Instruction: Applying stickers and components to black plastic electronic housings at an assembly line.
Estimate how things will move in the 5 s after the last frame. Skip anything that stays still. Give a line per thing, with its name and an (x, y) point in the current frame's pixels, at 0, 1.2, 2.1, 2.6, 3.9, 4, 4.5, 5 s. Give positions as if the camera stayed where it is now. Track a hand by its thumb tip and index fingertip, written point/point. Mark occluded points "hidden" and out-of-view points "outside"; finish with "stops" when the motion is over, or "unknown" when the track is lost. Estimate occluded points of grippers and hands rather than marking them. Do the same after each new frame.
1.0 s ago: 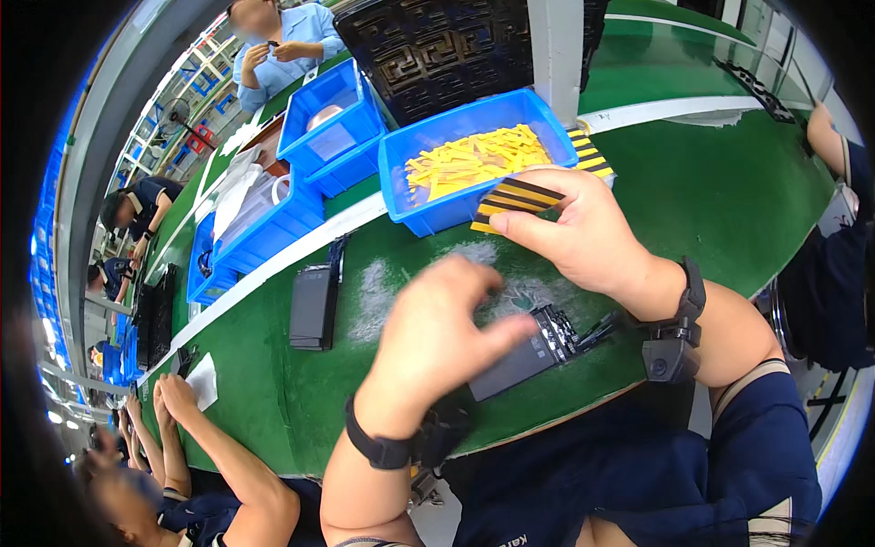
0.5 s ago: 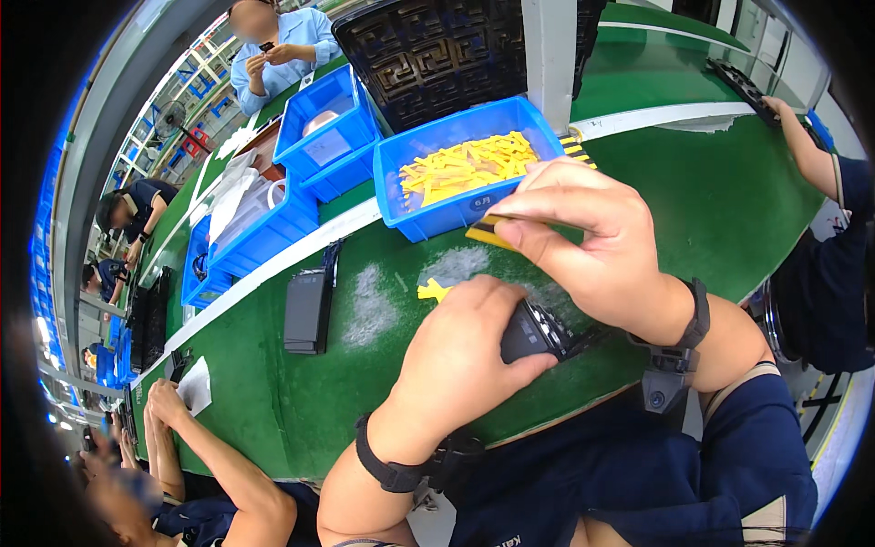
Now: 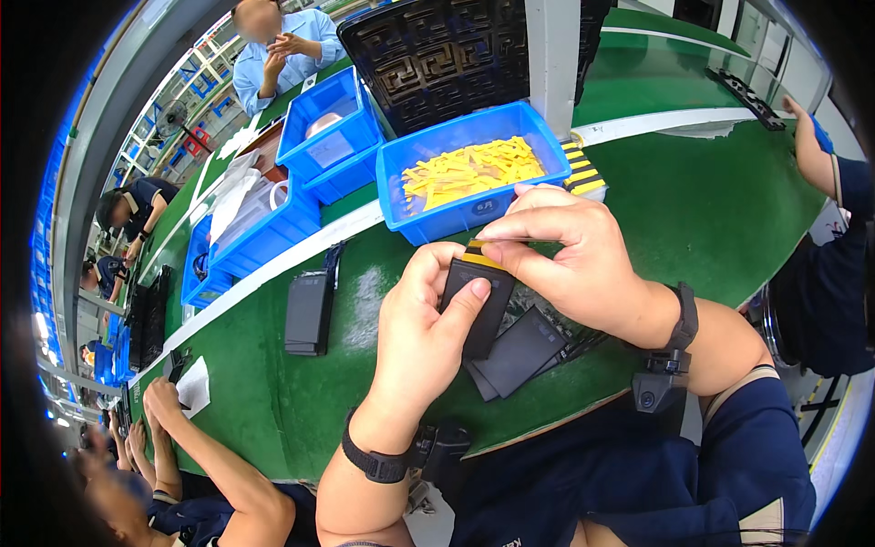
yellow and black striped sticker sheet: (495, 246) (492, 268) (489, 204) (501, 240) (504, 214) (506, 216) (503, 232) (500, 237)
flat black plastic housing: (476, 308) (468, 307) (461, 295) (472, 293) (305, 312) stops
flat black plastic housing: (521, 351) (521, 351) (521, 351) (521, 351) (521, 351) (521, 351) (482, 307) hidden
left hand: (482, 282)/(469, 262) (466, 269)/(454, 246) (463, 271)/(448, 237) (471, 273)/(455, 246) (440, 290)/(434, 270) (463, 292)/(451, 270) (489, 281)/(481, 259) unknown
right hand: (495, 252)/(487, 240) (509, 248)/(508, 240) (511, 244)/(507, 233) (501, 251)/(509, 236) (494, 227)/(489, 215) (494, 229)/(489, 215) (494, 242)/(488, 223) (494, 245)/(486, 232)

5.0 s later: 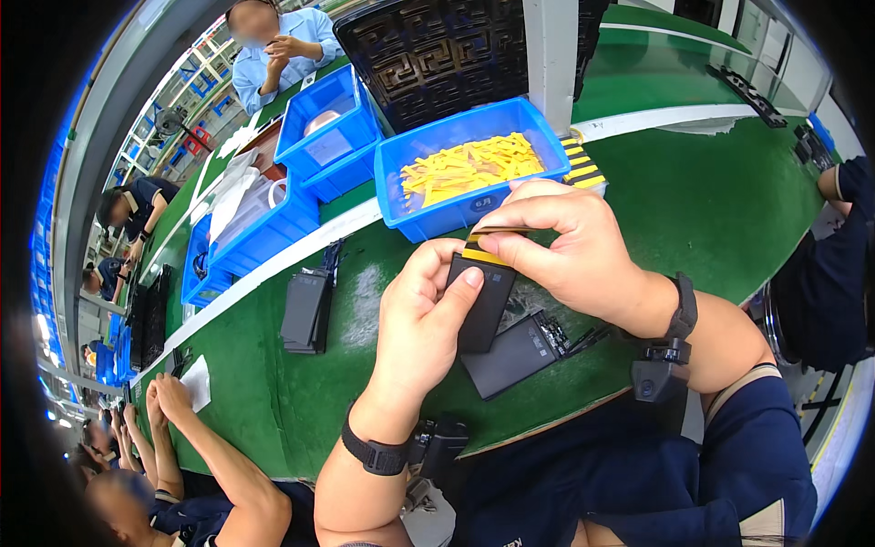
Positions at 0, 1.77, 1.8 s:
yellow and black striped sticker sheet: (498, 234) (473, 276) (483, 268)
right hand: (492, 242)/(484, 229) (500, 260)/(499, 255) (503, 251)/(502, 244)

